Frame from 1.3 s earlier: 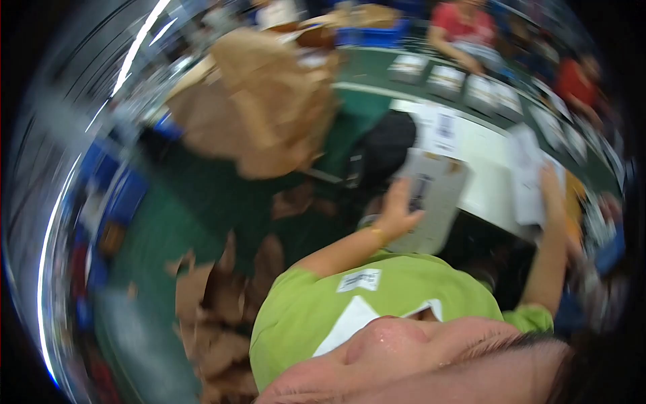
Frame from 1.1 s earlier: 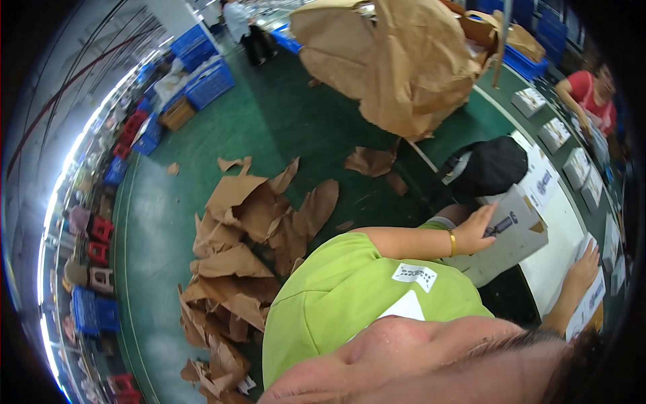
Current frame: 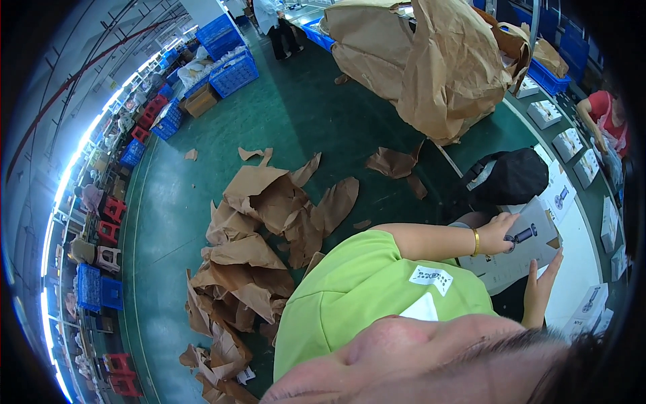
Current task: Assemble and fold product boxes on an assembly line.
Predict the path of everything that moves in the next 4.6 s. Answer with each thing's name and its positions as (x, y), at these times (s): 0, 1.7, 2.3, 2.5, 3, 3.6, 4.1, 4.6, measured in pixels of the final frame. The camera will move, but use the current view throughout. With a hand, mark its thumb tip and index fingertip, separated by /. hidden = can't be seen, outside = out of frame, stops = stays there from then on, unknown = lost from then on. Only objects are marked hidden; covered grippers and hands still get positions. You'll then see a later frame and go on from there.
white FAN product box: (513, 245) (530, 260) (525, 270) (521, 267) (520, 270) (549, 262) (596, 321) (598, 334)
white FAN product box: hidden (522, 228) (522, 228) (522, 228) (522, 228) (522, 228) (501, 238) (497, 242)
left hand: (507, 247)/(515, 213) (513, 268)/(536, 258) (502, 286)/(532, 264) (501, 280)/(523, 260) (489, 279)/(508, 258) (513, 255)/(524, 222) (501, 245)/(512, 210) (497, 246)/(507, 214)
right hand: (536, 260)/(560, 248) (552, 264)/(547, 253) (542, 272)/(555, 249) (540, 269)/(545, 246) (512, 284)/(514, 267) (515, 289)/(546, 259) unknown

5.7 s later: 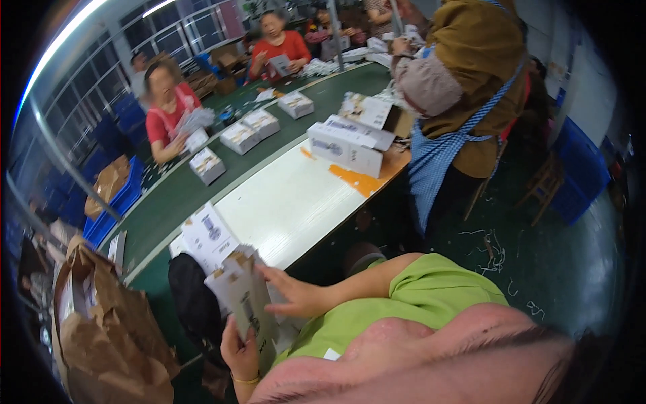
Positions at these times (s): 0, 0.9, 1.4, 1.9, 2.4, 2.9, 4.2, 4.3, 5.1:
white FAN product box: (247, 301) (271, 309) (270, 325) (266, 325) (291, 219) (319, 193) stops
white FAN product box: hidden (230, 294) (230, 294) (230, 294) (247, 309) (250, 307) (254, 313) (254, 315) (262, 334)
left hand: (251, 330)/(233, 313) (286, 324)/(254, 312) (281, 334)/(254, 326) (281, 333)/(251, 326) (251, 313)/(211, 303) (262, 315)/(227, 305) (277, 329)/(250, 316) (279, 330)/(251, 318) (276, 339)/(248, 332)
right hand: (270, 309)/(261, 266) (272, 290)/(248, 268) (277, 316)/(252, 311) (271, 319)/(246, 297) (300, 204)/(287, 179) (277, 278)/(258, 242) (270, 288)/(249, 267) (271, 294)/(247, 269) (273, 328)/(251, 319)

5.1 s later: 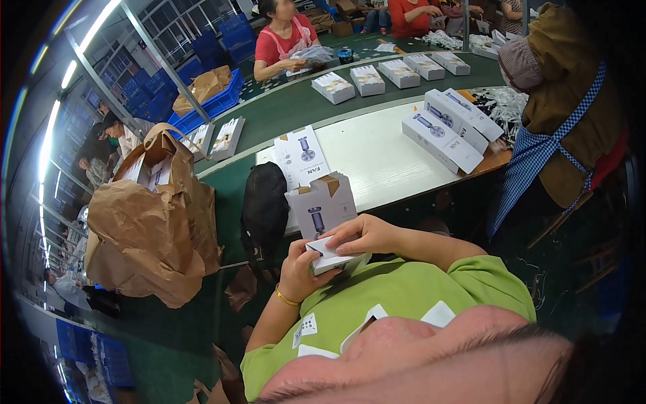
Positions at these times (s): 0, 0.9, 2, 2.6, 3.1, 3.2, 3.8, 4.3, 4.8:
white FAN product box: (336, 257) (439, 132) (448, 126) (448, 126) hidden hidden hidden hidden hidden
white FAN product box: (321, 212) (328, 230) (332, 234) (341, 242) (336, 251) (334, 254) (333, 256) (332, 254) (351, 208)
left hand: (337, 271)/(317, 252) (325, 237)/(294, 213) (330, 260)/(332, 237) (343, 261)/(327, 236) (336, 266)/(320, 247) (336, 268)/(319, 248) (335, 271)/(316, 251) (331, 268)/(309, 242) (320, 249)/(283, 220)
right hand: (343, 257)/(324, 242) (436, 111)/(430, 96) (344, 213)/(345, 202) (350, 230)/(333, 202) (342, 245)/(324, 229) (345, 253)/(325, 237) (337, 249)/(323, 238) (340, 240)/(322, 230) (370, 215)/(361, 180)

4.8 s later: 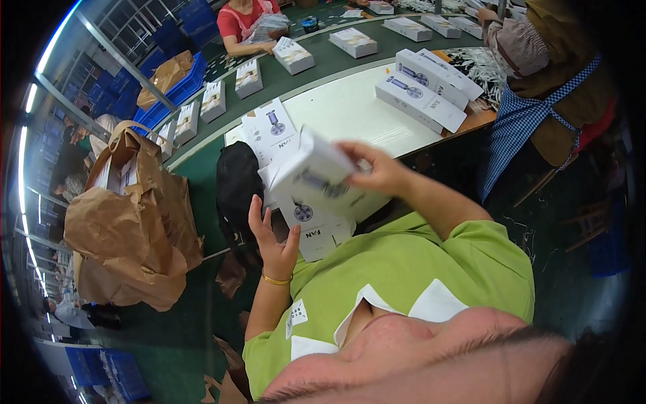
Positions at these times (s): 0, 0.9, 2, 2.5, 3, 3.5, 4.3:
white FAN product box: (325, 180) (438, 79) (438, 79) hidden hidden hidden hidden
white FAN product box: (308, 217) (306, 204) (324, 201) (314, 229) (308, 231) (323, 191) (408, 125)
white FAN product box: hidden hidden (286, 191) (286, 191) (286, 191) (286, 191) (303, 208)
left hand: (298, 227)/(256, 201) (300, 215)/(274, 195) (325, 233)/(307, 210) (317, 243)/(297, 223) (320, 245)/(296, 229) (310, 224)/(269, 197) (298, 213)/(272, 195)
right hand: (347, 185)/(334, 149) (323, 210)/(327, 163) (334, 181)/(321, 160) (324, 207)/(300, 197) (316, 226)/(300, 214) (349, 180)/(335, 148) (323, 214)/(329, 164)

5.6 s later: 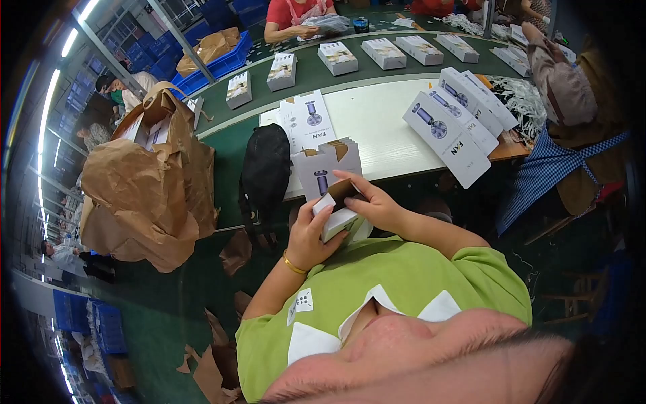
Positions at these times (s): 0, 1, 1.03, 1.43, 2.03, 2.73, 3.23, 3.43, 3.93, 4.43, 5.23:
white FAN product box: (341, 214) (334, 216) (329, 212) (439, 101) (481, 120) stops
white FAN product box: (321, 174) (321, 174) (321, 174) (331, 195) (331, 196) (337, 192) (344, 193) (345, 208) (338, 223) (341, 220) (451, 131)
white FAN product box: hidden hidden hidden hidden hidden (321, 168) (321, 168) (321, 168) (321, 168) (321, 168) (334, 192)
left hand: (343, 232)/(331, 206) (335, 233)/(310, 216) (332, 229)/(304, 213) (330, 202)/(300, 174) (327, 203)/(303, 180) (340, 215)/(334, 181) (342, 219)/(321, 190) (344, 231)/(330, 206) (339, 240)/(323, 221) (340, 238)/(321, 221) (335, 207)/(306, 180)
right hand: (351, 201)/(335, 173) (348, 218)/(334, 178) (351, 217)/(337, 173) (451, 90)/(447, 72) (349, 208)/(355, 161) (345, 191)/(347, 170) (362, 176)/(354, 164) (354, 200)/(339, 171) (349, 225)/(330, 213) (346, 221)/(331, 183) (446, 127)/(444, 109)

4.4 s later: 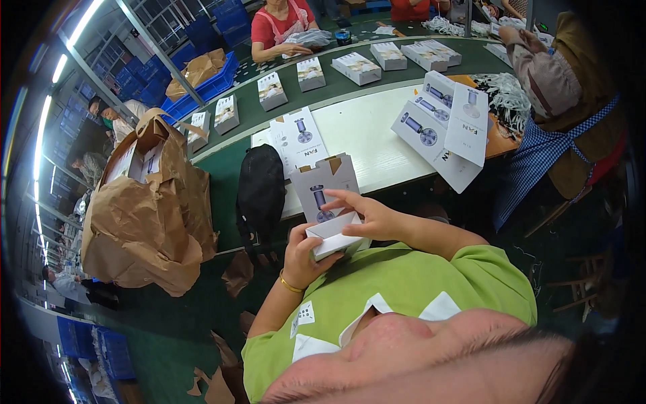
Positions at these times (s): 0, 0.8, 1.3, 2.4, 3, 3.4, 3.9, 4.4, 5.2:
white FAN product box: (337, 236) (440, 135) (452, 133) stops
white FAN product box: (323, 189) (331, 209) (332, 209) (336, 200) (336, 229) (333, 232) (324, 225) (438, 131) (434, 139)
white FAN product box: hidden hidden hidden (314, 187) (314, 187) (314, 187) (314, 187) (336, 204) (336, 207)
left hand: (339, 253)/(318, 238) (332, 222)/(301, 198) (324, 218)/(301, 196) (332, 230)/(323, 202) (339, 248)/(328, 227) (345, 251)/(327, 229) (338, 232)/(305, 212) (337, 220)/(306, 198) (323, 235)/(322, 214)
right hand: (342, 237)/(325, 200) (435, 132)/(432, 114) (352, 204)/(359, 161) (356, 179)/(351, 177) (348, 210)/(326, 199) (354, 230)/(338, 222) (362, 224)/(347, 180) (440, 104)/(434, 85) (346, 205)/(356, 169)

